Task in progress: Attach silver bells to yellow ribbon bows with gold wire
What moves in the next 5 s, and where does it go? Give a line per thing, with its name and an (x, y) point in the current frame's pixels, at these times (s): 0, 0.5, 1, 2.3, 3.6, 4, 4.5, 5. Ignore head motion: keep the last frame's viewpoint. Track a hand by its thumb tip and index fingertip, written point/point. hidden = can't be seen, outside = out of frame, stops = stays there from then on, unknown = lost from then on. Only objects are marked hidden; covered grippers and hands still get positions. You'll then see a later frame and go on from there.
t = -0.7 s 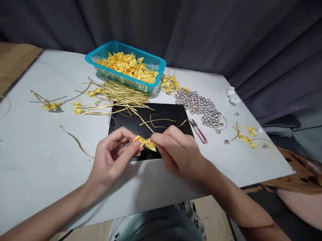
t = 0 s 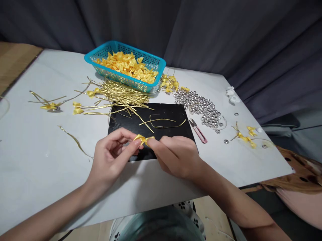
yellow ribbon bow: (144, 140) (145, 142) (145, 141) (141, 137) (147, 158) (147, 157) (146, 153) (145, 151)
left hand: (141, 141)/(139, 145) (141, 140)/(138, 145) (140, 140)/(138, 145) (138, 140)/(138, 140) (132, 159)/(142, 168) (142, 157)/(146, 166) unknown
right hand: (156, 144)/(148, 145) (158, 144)/(150, 144) (159, 143)/(150, 142) (153, 148)/(148, 140) (157, 162)/(143, 163) (153, 158)/(143, 157) (152, 156)/(146, 158) (148, 153)/(144, 163)

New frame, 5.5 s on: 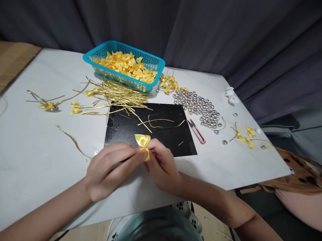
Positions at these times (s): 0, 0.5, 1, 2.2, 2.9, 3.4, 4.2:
yellow ribbon bow: (143, 147) (145, 145) (147, 142) (153, 149) (157, 153) (156, 154) hidden
thin gold wire: hidden (144, 144) (151, 133) (162, 134) (178, 131) (176, 131) (174, 133)
small silver bell: hidden hidden hidden hidden hidden (212, 116) (179, 129)
left hand: (131, 155)/(143, 155) (134, 153)/(148, 149) (139, 147)/(148, 147) (150, 144)/(150, 140) (174, 126)/(168, 130) (171, 129)/(169, 133) (174, 133)/(172, 141)
right hand: (143, 151)/(139, 159) (147, 139)/(145, 143) (155, 124)/(155, 134) (165, 112)/(167, 117) (185, 118)/(184, 117) (211, 114)/(204, 116) (181, 130)/(179, 127)

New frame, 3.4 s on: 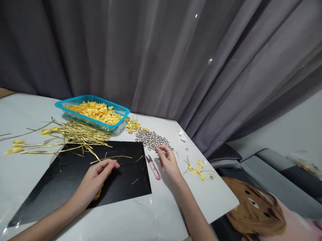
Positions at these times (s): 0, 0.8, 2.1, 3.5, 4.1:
yellow ribbon bow: (98, 193) hidden (106, 178) (115, 164) (119, 169)
thin gold wire: (125, 164) (122, 166) (128, 163) (127, 167) (124, 172)
small silver bell: (157, 149) (127, 162) (124, 170) hidden (120, 172)
left hand: (118, 161)/(119, 167) (121, 165)/(121, 175) (123, 171)/(123, 179) (117, 158)/(116, 152) (121, 169)/(125, 167)
right hand: (156, 148)/(153, 149) (128, 163)/(128, 160) (133, 153)/(133, 154) (136, 150)/(136, 151) (126, 164)/(127, 165)

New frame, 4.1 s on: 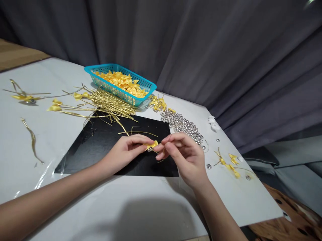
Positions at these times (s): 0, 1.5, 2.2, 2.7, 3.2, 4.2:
left hand: (151, 147)/(155, 145) (153, 150)/(150, 143) (152, 150)/(150, 143) (153, 151)/(150, 146) (155, 146)/(150, 142) (153, 144)/(150, 148)
right hand: (166, 141)/(165, 143) (161, 147)/(154, 147) (160, 148)/(153, 148) (159, 149)/(151, 150) (159, 146)/(152, 146) (160, 146)/(152, 146)

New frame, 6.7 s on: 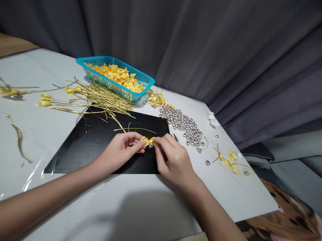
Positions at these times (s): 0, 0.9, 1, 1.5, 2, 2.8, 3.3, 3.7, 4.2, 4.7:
yellow ribbon bow: (148, 142) (147, 141) (147, 141) (147, 138) (147, 137) (151, 143) (150, 143) (150, 145) (154, 150) (151, 150)
small silver bell: (150, 146) (148, 145) (148, 145) (149, 143) hidden hidden hidden (139, 167) (146, 160) (150, 154)
left hand: (152, 142)/(148, 146) (150, 142)/(149, 145) (150, 142)/(149, 145) (142, 143)/(146, 141) (140, 141)/(144, 139) (141, 149)/(150, 147) (139, 149)/(149, 149) (142, 150)/(152, 152) (147, 155)/(154, 157) (150, 150)/(149, 153)
right hand: (157, 144)/(150, 144) (156, 146)/(148, 141) (156, 146)/(147, 141) (153, 145)/(147, 141) (151, 148)/(147, 151) (151, 149)/(146, 150) (147, 151)/(147, 145) (156, 142)/(153, 146) (174, 136)/(170, 138) (179, 127)/(181, 132)

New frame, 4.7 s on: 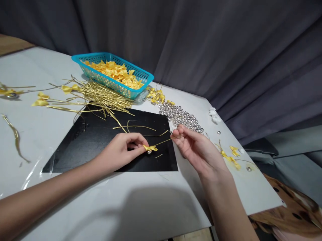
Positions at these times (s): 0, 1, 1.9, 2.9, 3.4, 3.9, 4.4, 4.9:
yellow ribbon bow: (150, 148) (145, 142) (146, 143) (147, 142) (145, 143) (144, 141) (142, 138) (144, 152)
thin gold wire: (163, 142) hidden hidden hidden hidden hidden (154, 145) (150, 139)
small silver bell: (149, 152) (143, 146) (145, 147) (146, 146) (146, 145) (146, 143) (143, 140) (142, 155)
left hand: (149, 148)/(148, 150) (148, 141)/(144, 142) (148, 139)/(146, 145) (148, 138)/(145, 142) (147, 137)/(145, 139) (148, 140)/(147, 142) (147, 134)/(144, 138) (146, 148)/(144, 154)
right hand: (179, 124)/(181, 128) (143, 144)/(149, 143) (144, 147)/(150, 148) (138, 152)/(148, 152) (138, 152)/(151, 148) (146, 140)/(148, 142) (160, 128)/(153, 132) (150, 112)/(144, 118)

